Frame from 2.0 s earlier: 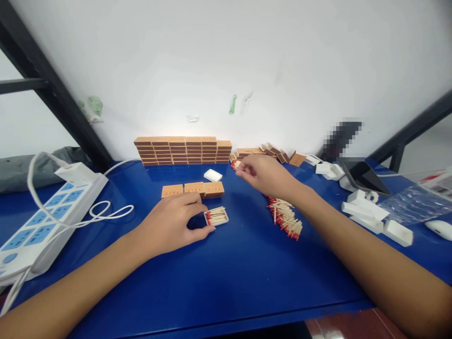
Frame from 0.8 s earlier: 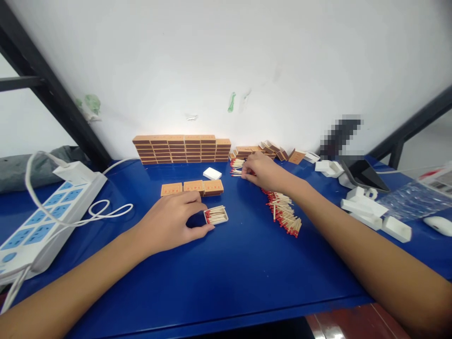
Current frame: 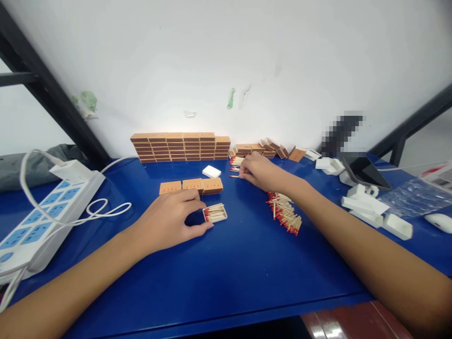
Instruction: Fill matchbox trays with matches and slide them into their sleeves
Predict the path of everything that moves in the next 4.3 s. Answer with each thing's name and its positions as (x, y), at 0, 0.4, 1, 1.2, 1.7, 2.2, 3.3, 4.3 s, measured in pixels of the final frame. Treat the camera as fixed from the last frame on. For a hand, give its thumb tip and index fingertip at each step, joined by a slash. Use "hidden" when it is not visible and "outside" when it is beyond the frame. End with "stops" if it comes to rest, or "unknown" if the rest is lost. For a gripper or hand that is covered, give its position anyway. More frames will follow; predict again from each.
white matchbox tray full of matches: (215, 214) (215, 214) (215, 214) (215, 214) (215, 214) (215, 214) (212, 213) (214, 204)
orange printed matchbox sleeve: hidden hidden hidden hidden hidden (241, 151) (245, 196) (236, 201)
orange printed matchbox sleeve: hidden hidden hidden hidden hidden hidden (240, 204) (249, 198)
red-tipped match: (235, 177) (218, 204) (215, 210) hidden hidden hidden hidden hidden
left hand: (210, 222)/(207, 212) (209, 220)/(205, 211) (209, 220)/(205, 212) (207, 221)/(204, 212) (207, 222)/(204, 214) (205, 221)/(201, 213) (209, 218)/(206, 209) (211, 214)/(210, 198)
right hand: (242, 174)/(243, 179) (229, 199)/(230, 206) (219, 204)/(221, 209) (218, 206)/(220, 211) (249, 150)/(247, 144) (242, 153)/(241, 146) (250, 207)/(251, 199) (237, 215)/(232, 194)

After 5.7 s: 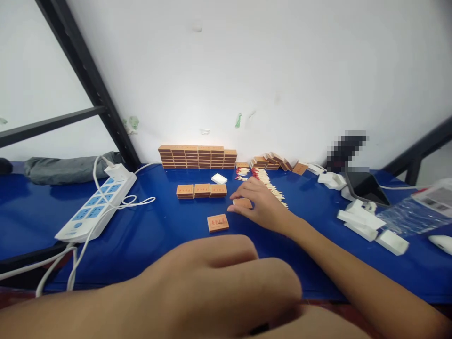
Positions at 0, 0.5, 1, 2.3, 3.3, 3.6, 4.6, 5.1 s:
white matchbox tray: (219, 179) (219, 179) (219, 179) (222, 179) (232, 181) stops
orange matchbox: (218, 189) (218, 189) (218, 189) (216, 196) (216, 203) stops
right hand: (228, 209)/(230, 201) (253, 176)/(257, 179) (240, 175)/(240, 177) (239, 177)/(242, 178) (242, 176)/(243, 180) (241, 178)/(241, 181) (238, 180)/(238, 183) (243, 180)/(245, 181)

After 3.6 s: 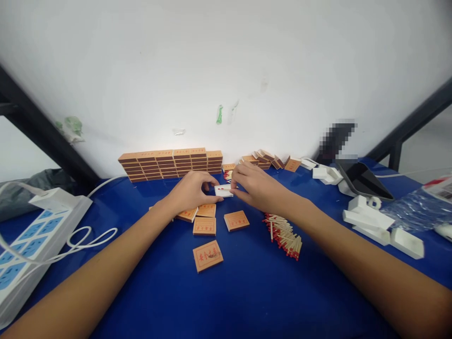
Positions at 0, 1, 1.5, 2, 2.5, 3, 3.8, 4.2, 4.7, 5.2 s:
red-tipped match: hidden hidden (234, 187) (226, 187) (224, 189) (222, 196) hidden hidden hidden hidden
red-tipped match: hidden hidden hidden hidden hidden hidden (232, 183) (232, 185) (222, 196) hidden
right hand: (232, 189)/(233, 192) (228, 191)/(229, 194) (234, 188)/(236, 190) (232, 183)/(234, 185) (228, 188)/(229, 192) (223, 198)/(225, 201) (236, 184)/(237, 184) (236, 183)/(238, 185) (227, 190)/(229, 192) (236, 180)/(232, 180)

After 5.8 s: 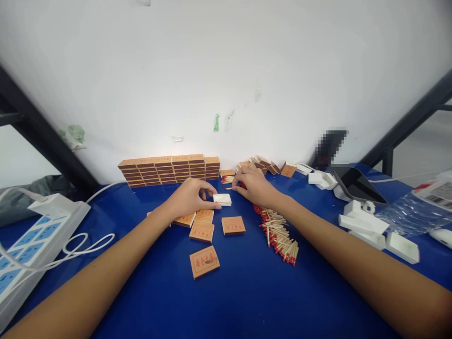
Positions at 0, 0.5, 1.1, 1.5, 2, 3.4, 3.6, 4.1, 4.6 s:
red-tipped match: (230, 188) (220, 200) (220, 201) hidden hidden hidden hidden hidden hidden
right hand: (234, 187)/(234, 188) (226, 197)/(227, 198) (223, 199)/(226, 201) (234, 183)/(233, 184) (232, 183)/(230, 183) (235, 183)/(237, 186) (233, 186)/(235, 188) (231, 189)/(232, 191) (233, 186)/(230, 183)

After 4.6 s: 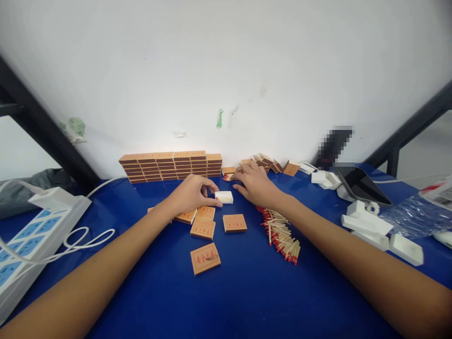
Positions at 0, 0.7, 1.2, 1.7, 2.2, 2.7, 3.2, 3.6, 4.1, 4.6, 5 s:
red-tipped match: hidden (232, 186) (221, 199) hidden hidden hidden hidden hidden hidden hidden hidden
red-tipped match: hidden hidden hidden (231, 183) (225, 193) hidden hidden hidden hidden hidden hidden
right hand: (235, 184)/(232, 180) (235, 186)/(237, 187) (224, 194)/(226, 196) (234, 183)/(235, 183) (231, 190)/(233, 192) (236, 181)/(233, 180) (234, 181)/(232, 181) (235, 182)/(235, 185) (234, 180)/(234, 182) (232, 183)/(234, 186) (231, 182)/(230, 184)

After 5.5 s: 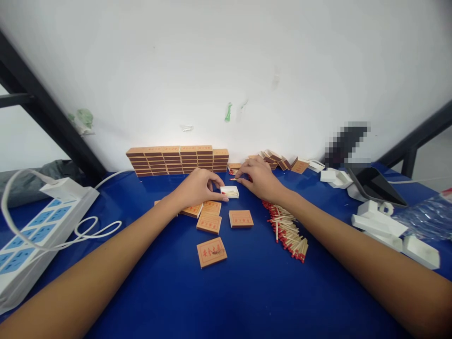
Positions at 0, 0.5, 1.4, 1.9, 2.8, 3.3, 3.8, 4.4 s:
red-tipped match: (234, 180) (230, 192) hidden hidden hidden hidden hidden hidden

